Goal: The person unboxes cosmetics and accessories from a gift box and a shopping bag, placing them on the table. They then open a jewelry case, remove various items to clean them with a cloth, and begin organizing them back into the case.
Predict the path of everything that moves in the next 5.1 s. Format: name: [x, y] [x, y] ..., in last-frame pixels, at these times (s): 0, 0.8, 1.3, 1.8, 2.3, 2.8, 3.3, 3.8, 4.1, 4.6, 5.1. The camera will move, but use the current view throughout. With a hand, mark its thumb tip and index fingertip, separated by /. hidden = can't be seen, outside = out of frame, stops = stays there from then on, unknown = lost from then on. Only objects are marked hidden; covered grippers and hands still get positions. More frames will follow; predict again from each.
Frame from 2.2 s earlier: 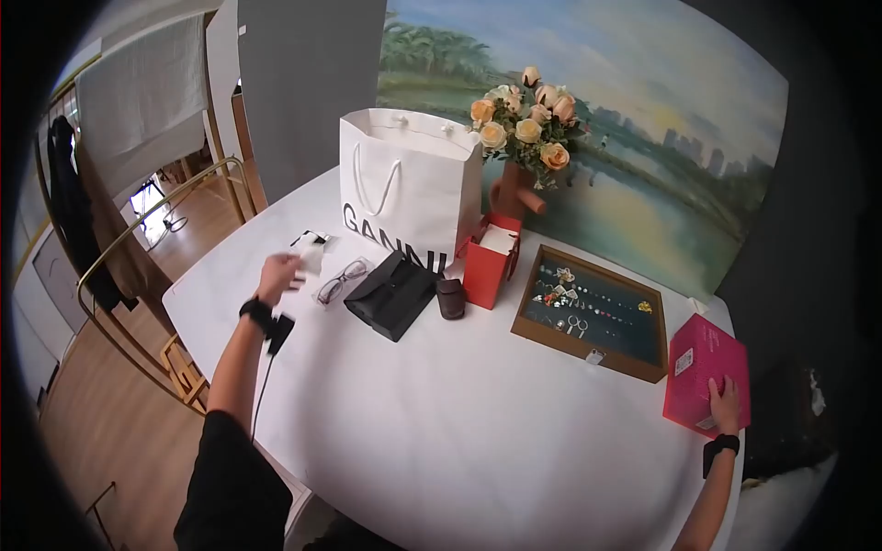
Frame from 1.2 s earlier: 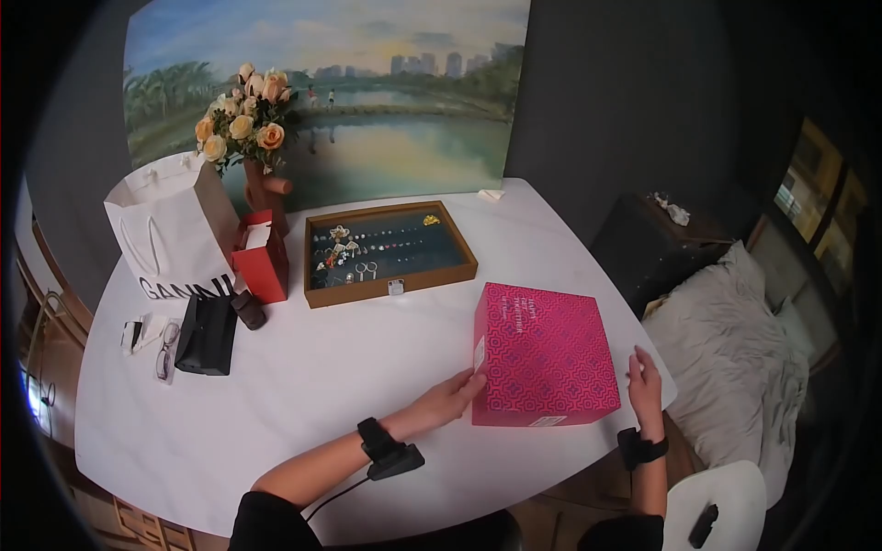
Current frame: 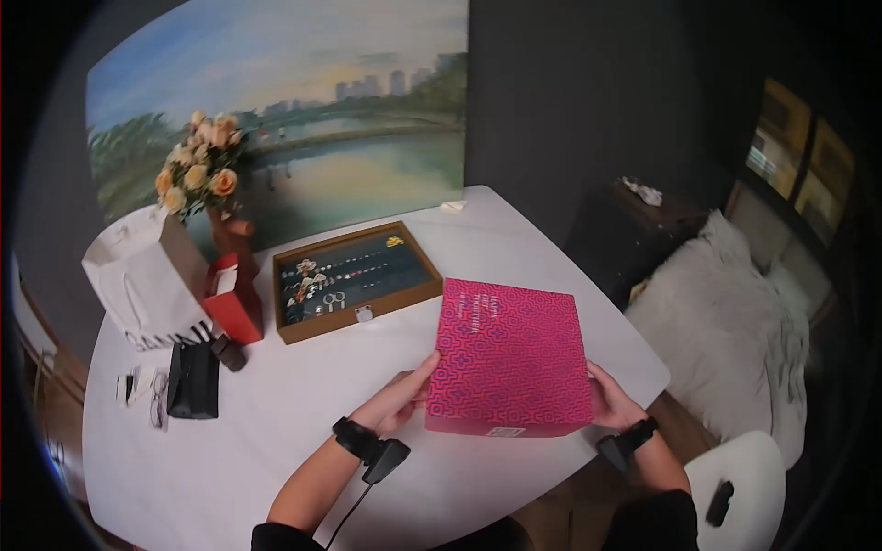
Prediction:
pink patterned box lid: [509, 358] [519, 356] [525, 359] [526, 359] [532, 356] [538, 341] [316, 269] [333, 375] [325, 389] [333, 409] [313, 326]
red box base with shredded paper: hidden [506, 433] [530, 439] [530, 439] [530, 439] [530, 439] [533, 376] [526, 379] [504, 374] [518, 371] [534, 363]
left hand: [436, 353]/[453, 375] [424, 354]/[448, 366] [419, 351]/[448, 368] [422, 354]/[450, 369] [420, 355]/[448, 369] [408, 352]/[433, 350] [195, 348]/[212, 329] [285, 453]/[232, 380] [302, 467]/[280, 415] [257, 397]/[252, 400] [235, 351]/[237, 337]
right hand: [587, 357]/[558, 371] [594, 345]/[559, 356] [590, 342]/[553, 359] [591, 339]/[553, 360] [597, 335]/[564, 339] [613, 321]/[577, 322] [538, 414]/[542, 381] [508, 442]/[513, 427] [535, 396]/[552, 379] [537, 397]/[563, 365] [557, 380]/[575, 354]

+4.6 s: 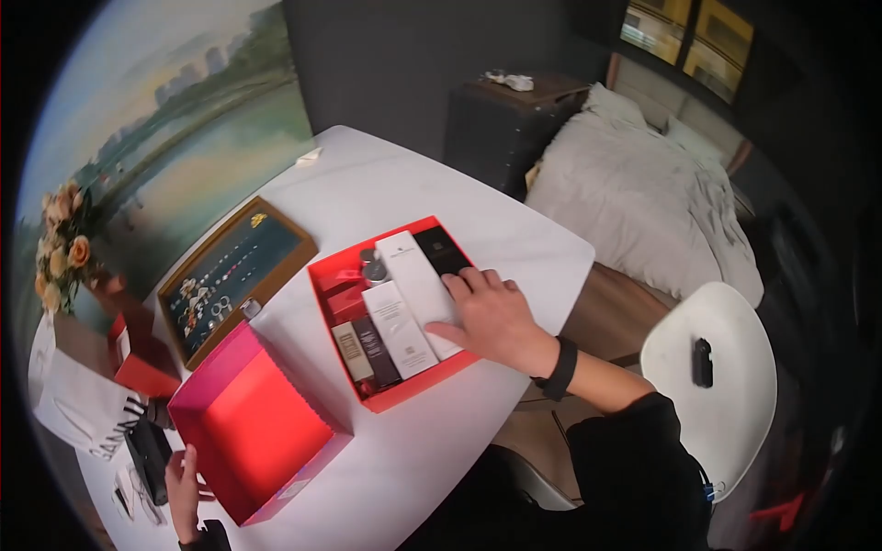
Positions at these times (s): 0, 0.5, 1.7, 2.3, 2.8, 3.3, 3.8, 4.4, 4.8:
pink patterned box lid: [256, 424] [202, 349] [328, 158] [327, 147] stops
red box base with shredded paper: [398, 311] [404, 301] [396, 230] [392, 221] [397, 212] stops
tall white cosmetics carton: [419, 288] [419, 288] [419, 288] [385, 181] [364, 197] [406, 264] [422, 266] [474, 234] [482, 227]
tall black cosmetics carton: [442, 253] [442, 253] [442, 253] [442, 253] [442, 253] [404, 174] [480, 132] [507, 207] [512, 200]
medium white cosmetics carton: [400, 329] [400, 329] [400, 329] [400, 329] [400, 329] [400, 329] [400, 329] [400, 329] [397, 216]
left hand: [191, 448]/[192, 452] [150, 415]/[149, 398] [298, 202]/[274, 179] [376, 227]/[355, 200] [384, 204]/[366, 190] [426, 300]/[388, 271] [436, 312]/[401, 291] [480, 282]/[444, 255] [387, 202]/[368, 188]
right hand: [441, 328]/[457, 281] [457, 300]/[469, 263] [418, 223]/[439, 181] [392, 204]/[411, 186] [388, 235]/[388, 198] [421, 198]/[427, 184] [472, 186]/[498, 149] [489, 278]/[504, 234] [513, 316]/[532, 274]

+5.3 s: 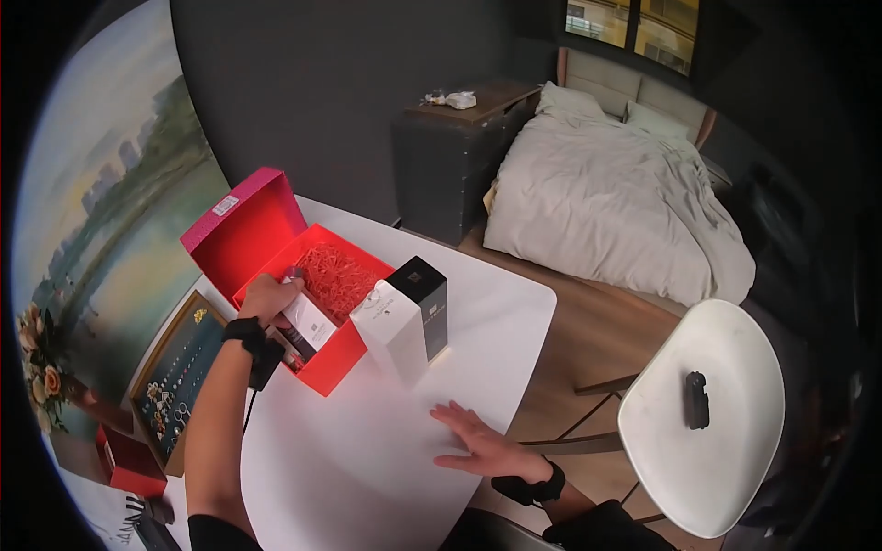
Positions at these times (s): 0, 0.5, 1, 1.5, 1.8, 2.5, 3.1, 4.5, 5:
medium white cosmetics carton: [307, 318] [327, 381] [369, 378] stops
small dark brown carton: [294, 340] [294, 340] [294, 340] [309, 343] [308, 343] [277, 303] [344, 410] [394, 451] [355, 438]
small beige carton: [283, 346] [283, 346] [283, 346] [283, 346] [286, 357] [272, 349] [333, 458] [259, 368] [302, 445]
left hand: [301, 283]/[286, 295] [329, 391]/[307, 354] [347, 392]/[311, 349] [306, 320]/[280, 327] [305, 320]/[283, 331] [276, 289]/[260, 295] [356, 410]/[338, 401] [260, 306]/[255, 304] [317, 413]/[306, 407]
right hand: [437, 461]/[434, 410] [440, 425]/[455, 357] [358, 416]/[367, 384] [394, 439]/[403, 416] [400, 437]/[409, 413] [394, 447]/[401, 422] [378, 446]/[383, 420] [402, 463]/[390, 436] [370, 444]/[351, 423]

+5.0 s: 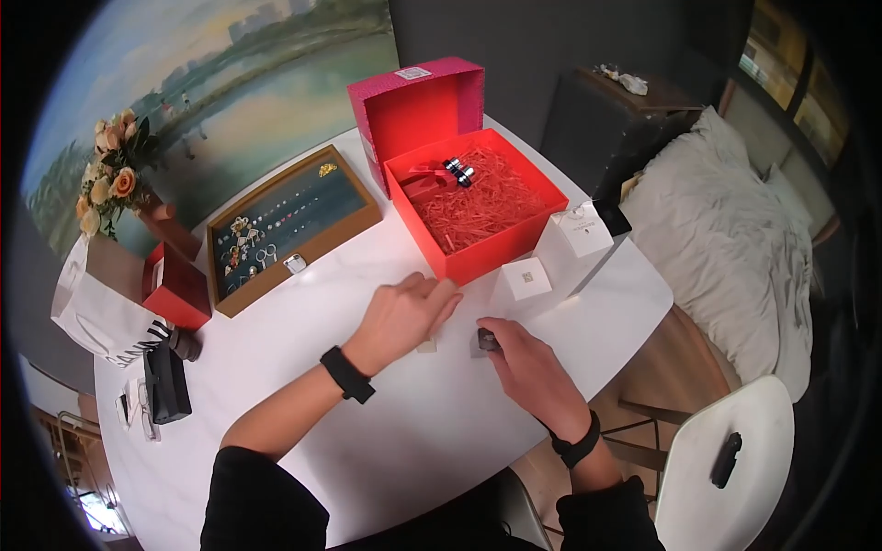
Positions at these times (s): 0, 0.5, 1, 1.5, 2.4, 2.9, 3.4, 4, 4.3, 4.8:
small dark brown carton: [485, 342] [466, 335] [473, 332] [510, 310] [521, 299] stops
small beige carton: [431, 328] [433, 345] [451, 345] [489, 317] [503, 303] stops
small red gift box with bow: [426, 180] [426, 180] [426, 180] [426, 180] [432, 175] [438, 173] [430, 210] [455, 344] [433, 338] [451, 340]
left hand: [453, 302]/[445, 290] [456, 360]/[444, 332] [471, 365]/[463, 329] [501, 337]/[502, 296] [430, 185]/[419, 172] [445, 194]/[423, 154] [455, 204]/[439, 171] [437, 366]/[474, 321] [442, 358]/[436, 290] [482, 198]/[470, 184]
right hand: [496, 354]/[489, 324] [484, 344]/[468, 306] [488, 349]/[480, 312] [575, 311]/[592, 300] [559, 356]/[572, 334] stops

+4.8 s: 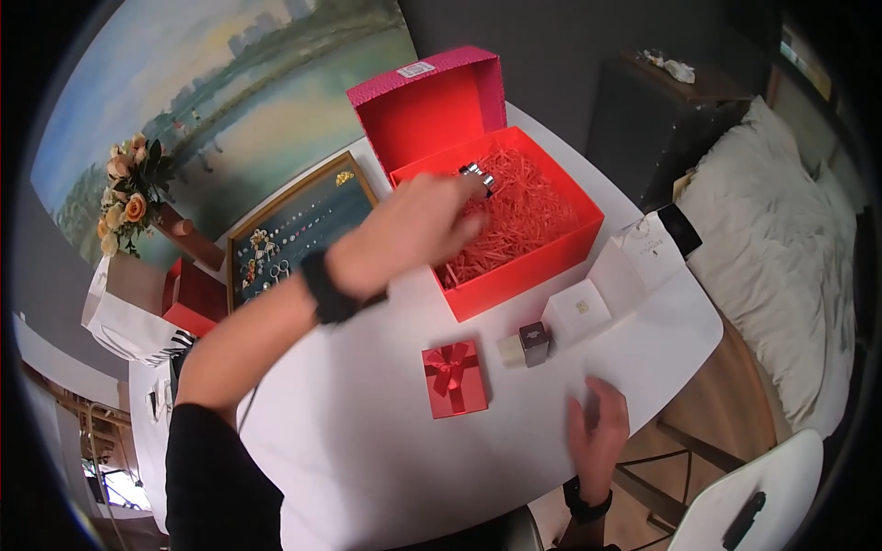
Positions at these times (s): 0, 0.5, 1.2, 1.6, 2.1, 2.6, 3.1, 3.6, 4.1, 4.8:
small red gift box with bow: [455, 379] [455, 379] [455, 379] [455, 379] [455, 379] [455, 379] [473, 368] [481, 349] stops
small dark jar with silver lid: [484, 185] [482, 182] [480, 190] [480, 183] [440, 319] [403, 361] [441, 382] [477, 416] [558, 391] [566, 398]
tiny jar with silver lid: [471, 172] hidden hidden hidden [404, 319] [380, 372] [420, 398] [458, 420] [498, 421] [523, 410]
left hand: [482, 225]/[469, 205] [482, 194]/[479, 181] [492, 181]/[475, 167] [491, 185]/[474, 172] [442, 343]/[423, 321] [410, 383]/[396, 355] [444, 407]/[426, 379] [477, 436]/[471, 407] [497, 437]/[514, 408] [494, 420]/[500, 390]
right hand: [576, 404]/[593, 383] [576, 404]/[593, 384] [576, 404]/[593, 386] [577, 404]/[593, 386] [576, 404]/[591, 386] [520, 437]/[542, 411] [463, 450]/[457, 396] [469, 443]/[466, 402] [562, 418]/[556, 394] [511, 462]/[516, 429]

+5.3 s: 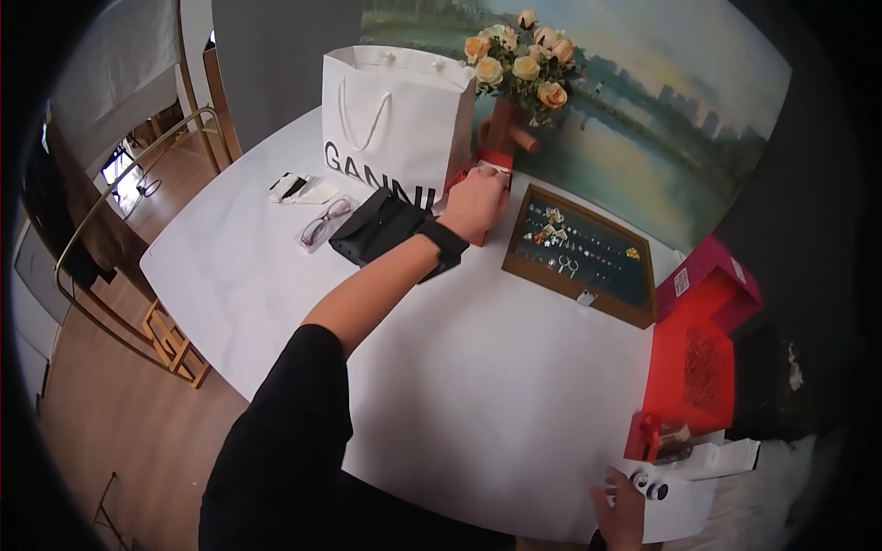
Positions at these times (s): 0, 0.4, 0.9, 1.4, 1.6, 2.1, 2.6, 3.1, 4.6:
small red gift bag: [480, 186] [493, 186] [491, 259] [492, 271] [496, 263] [523, 257] [493, 220] [495, 198] [495, 198]
white Chanel box lid: hidden [498, 171] [461, 233] [444, 229] [438, 228] [420, 224] [437, 221] [422, 255] [477, 265]
white box base with red flower: hidden hidden hidden hidden hidden [422, 276] [438, 263] [419, 295] [530, 296]
left hand: [503, 193]/[503, 186] [495, 209]/[493, 207] [447, 266]/[466, 283] [486, 278]/[477, 253] [494, 259]/[484, 233] [376, 221]/[391, 206] [400, 212]/[435, 218] [391, 237]/[421, 247] [474, 263]/[459, 209]
right hand: [594, 489]/[609, 468] [576, 477]/[590, 450] [540, 273]/[499, 271] [557, 275]/[538, 261] [558, 271]/[542, 255] [581, 277]/[543, 274] [501, 254]/[486, 250] [474, 243]/[476, 244] [573, 310]/[537, 280]

